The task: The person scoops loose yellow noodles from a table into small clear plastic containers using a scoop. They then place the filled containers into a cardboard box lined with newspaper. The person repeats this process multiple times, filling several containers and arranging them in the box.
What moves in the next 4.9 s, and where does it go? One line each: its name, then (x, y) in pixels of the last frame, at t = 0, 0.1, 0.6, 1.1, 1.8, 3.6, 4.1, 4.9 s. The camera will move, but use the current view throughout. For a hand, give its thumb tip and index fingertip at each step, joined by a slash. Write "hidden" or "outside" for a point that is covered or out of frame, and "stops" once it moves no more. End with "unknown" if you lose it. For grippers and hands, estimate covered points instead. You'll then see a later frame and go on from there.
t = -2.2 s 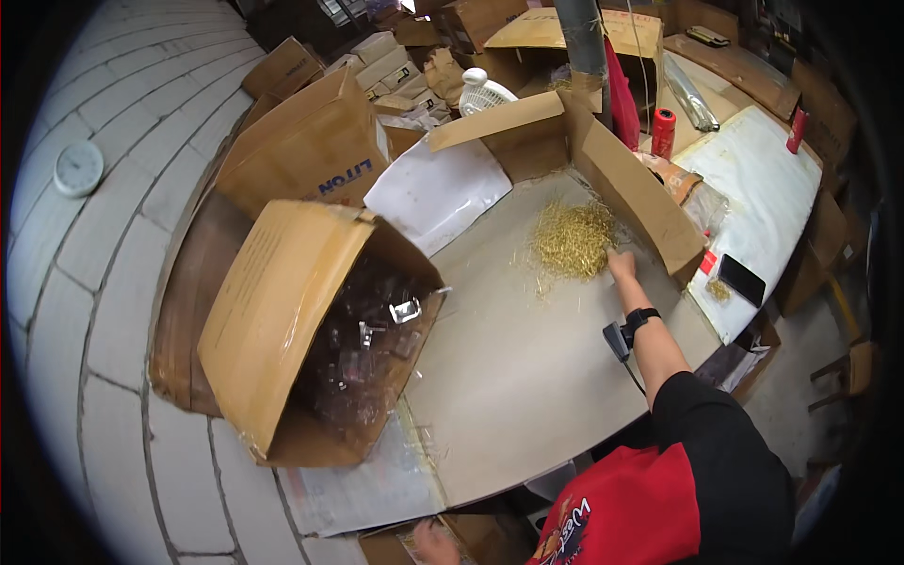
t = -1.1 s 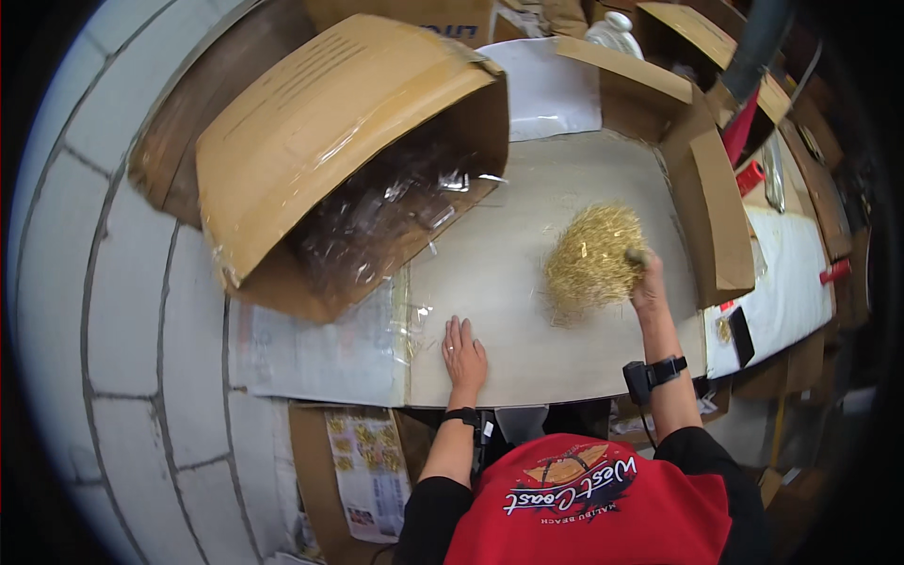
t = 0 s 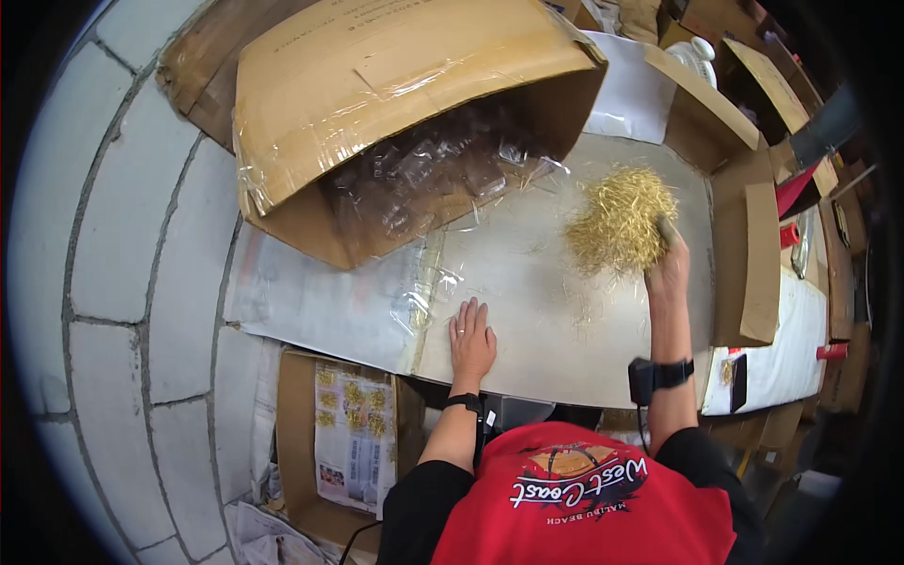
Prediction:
tangled clump of thin golden pieces: (621, 220) (631, 210) (680, 218) (726, 258) (721, 215) (703, 197) (717, 201) (711, 191)
left hand: (489, 327)/(483, 303) (489, 332)/(484, 307) (487, 334)/(483, 309) (487, 327)/(482, 304) (484, 330)/(480, 305) (571, 273)/(568, 266) (488, 318)/(483, 296) (485, 318)/(481, 295)
right hand: (661, 219)/(654, 208) (657, 220)/(650, 210) (721, 222)/(717, 215) (743, 249)/(742, 250) (744, 212)/(739, 209) (727, 196)/(731, 203) (744, 211)/(745, 215) (729, 186)/(735, 201)

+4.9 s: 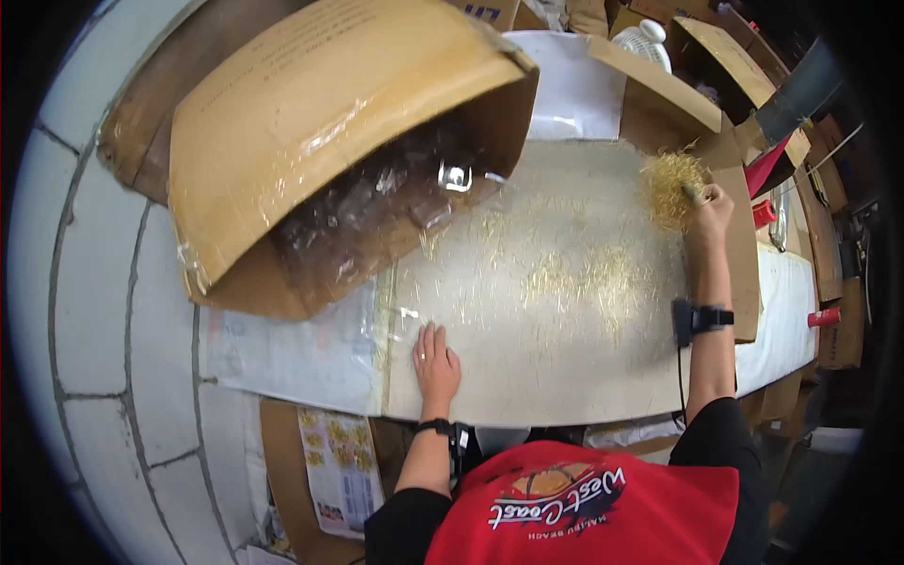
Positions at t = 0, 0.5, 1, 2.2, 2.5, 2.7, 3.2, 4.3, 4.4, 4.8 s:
tangled clump of thin golden pieces: (672, 188) (642, 175) stops
large taped cardboard box of empty containers: (346, 153) (346, 153) (346, 153) (330, 172) (336, 156) stops
small clear plastic container: hidden hidden hidden hidden (395, 321) (434, 342) (451, 421) (447, 444) (448, 445) (472, 447)
left hand: (448, 351)/(440, 328) (442, 361)/(435, 336) (447, 358)/(439, 334) (250, 288)/(251, 285) (262, 313)/(256, 302) (357, 375)/(352, 361) (419, 413)/(442, 391) (430, 434)/(443, 432) (433, 433)/(446, 432) (456, 431)/(469, 430)
right hand: (692, 180)/(700, 195) (666, 179)/(670, 183) (574, 196)/(580, 176) (482, 255)/(483, 244) (418, 319)/(420, 312) (452, 339)/(456, 337) (470, 418)/(476, 417) (638, 356)/(654, 336) (682, 368)/(693, 352) (565, 349)/(594, 328)

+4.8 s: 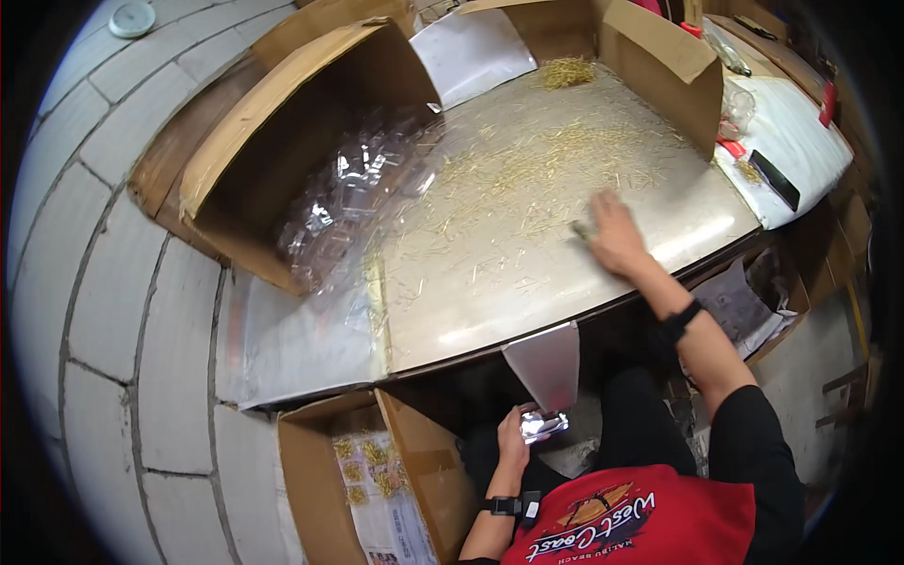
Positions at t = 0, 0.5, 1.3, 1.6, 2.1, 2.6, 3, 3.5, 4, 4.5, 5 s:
small clear plastic container: (544, 425) (566, 418) (567, 419) (562, 421) (553, 419) (553, 421) (556, 417) (567, 405) (556, 434) (546, 424) (545, 417)
left hand: (515, 407)/(534, 405) (541, 392)/(561, 389) (541, 400)/(559, 396) (544, 413)/(556, 406) (543, 406)/(550, 401) (536, 407)/(548, 403) (537, 405)/(548, 397) (541, 391)/(562, 386) (538, 412)/(555, 413) (529, 406)/(543, 398) (520, 405)/(536, 391)
right hand: (577, 227)/(598, 196) (508, 249)/(511, 225) (589, 388)/(571, 378) (597, 361)/(581, 352) (537, 241)/(526, 222) (566, 219)/(558, 198) (544, 267)/(541, 239) (578, 386)/(563, 367) (574, 419)/(564, 391) (573, 435)/(564, 409) (573, 426)/(564, 389)

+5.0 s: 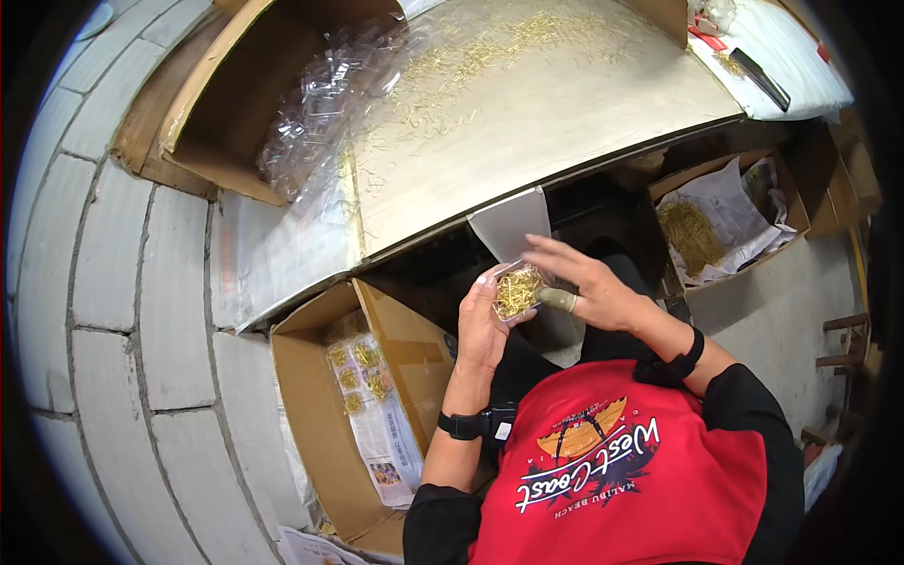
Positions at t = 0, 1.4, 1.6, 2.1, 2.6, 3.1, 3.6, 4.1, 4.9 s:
small clear plastic container: (517, 291) (538, 289) (525, 284) (425, 301) (299, 393) (396, 417) (409, 412) stops
small clear plastic container: hidden hidden hidden hidden hidden hidden hidden (335, 214) (421, 210)
left hand: (489, 278)/(508, 265) (518, 286)/(526, 270) (493, 277)/(517, 265) (414, 278)/(441, 267) (302, 388)/(315, 371) (407, 419)/(408, 416) (378, 417)/(381, 417) (342, 211)/(332, 227) (421, 228)/(411, 209)
right hand: (545, 298)/(532, 256) (555, 268)/(555, 261) (549, 278)/(538, 245) (482, 325)/(451, 282) (470, 286)/(433, 269) (512, 266)/(488, 254) (492, 239)/(470, 222) (411, 160)/(397, 143) (487, 154)/(481, 127)

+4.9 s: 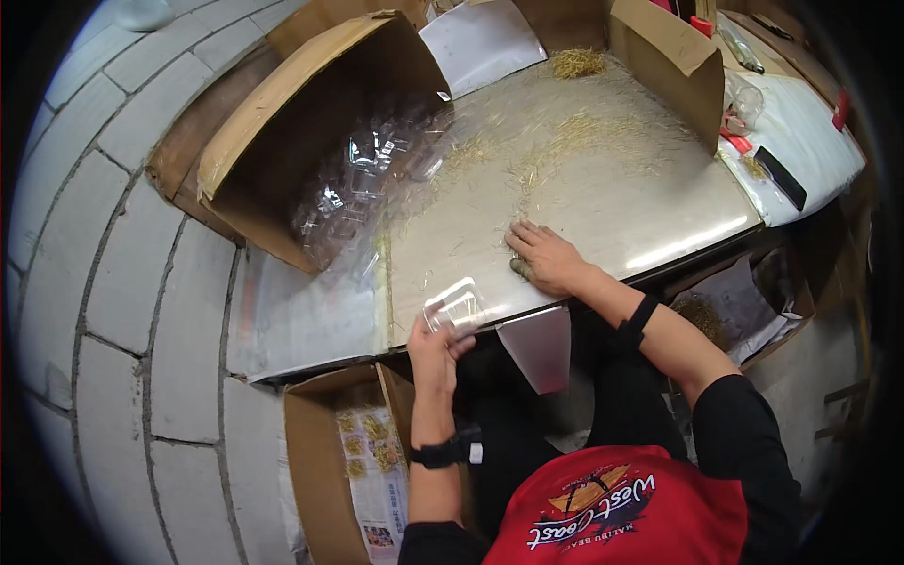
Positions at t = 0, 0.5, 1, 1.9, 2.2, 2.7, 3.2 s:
small clear plastic container: (453, 309) (518, 422) (567, 402) (552, 408) (551, 405) (556, 405) (559, 399)
left hand: (452, 328)/(443, 305) (495, 405)/(508, 405) (542, 383)/(563, 380) (533, 397)/(547, 390) (535, 396)/(545, 387) (533, 390)/(550, 386) (534, 378)/(552, 373)
right hand: (521, 259)/(518, 230) (526, 238)/(526, 214) (550, 344)/(536, 322) (528, 201)/(525, 176) (542, 258)/(532, 238) (537, 232)/(531, 211) (543, 367)/(533, 339)

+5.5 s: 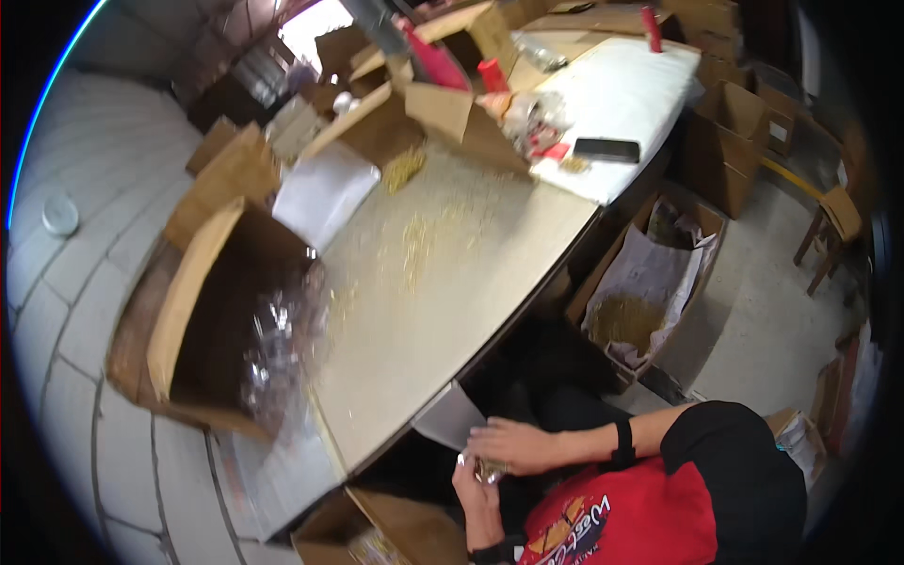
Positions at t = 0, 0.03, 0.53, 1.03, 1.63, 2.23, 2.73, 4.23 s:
small clear plastic container: (486, 465) (487, 466) (506, 462) (475, 450) (399, 469) outside outside hidden
left hand: (471, 454)/(475, 443) (473, 453)/(477, 443) (467, 451)/(498, 441) (467, 458)/(468, 436) (385, 484)/(383, 463) outside outside (318, 396)/(297, 398)
right hand: (493, 467)/(471, 450) (494, 467)/(472, 449) (492, 449)/(482, 440) (504, 461)/(478, 443) (514, 406)/(494, 397) (514, 393)/(491, 388) (470, 386)/(449, 379) (439, 317)/(431, 288)

